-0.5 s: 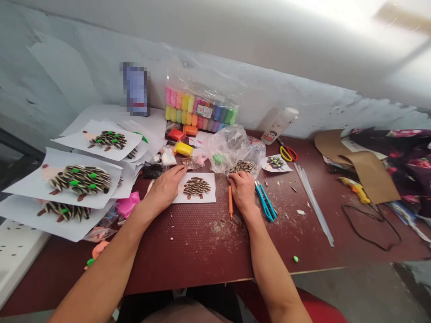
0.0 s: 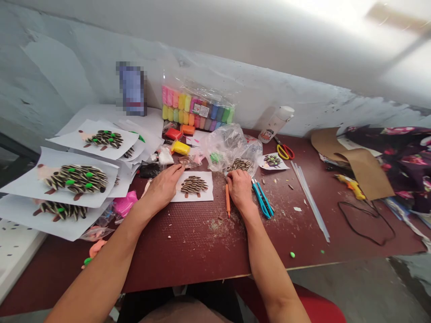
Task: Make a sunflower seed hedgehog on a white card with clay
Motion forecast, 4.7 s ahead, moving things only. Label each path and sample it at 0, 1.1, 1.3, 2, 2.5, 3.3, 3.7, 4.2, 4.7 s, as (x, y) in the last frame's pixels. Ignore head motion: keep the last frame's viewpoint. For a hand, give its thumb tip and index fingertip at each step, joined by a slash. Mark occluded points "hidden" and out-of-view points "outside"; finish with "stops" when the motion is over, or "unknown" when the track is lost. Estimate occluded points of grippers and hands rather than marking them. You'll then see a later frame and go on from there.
right hand: (228, 177)/(227, 177) (230, 178)/(227, 178) (231, 178)/(227, 177) (228, 178)/(223, 176) (228, 178)/(224, 176) (236, 176)/(233, 169) (233, 177)/(229, 178) (239, 174)/(234, 168) (231, 176)/(227, 172)

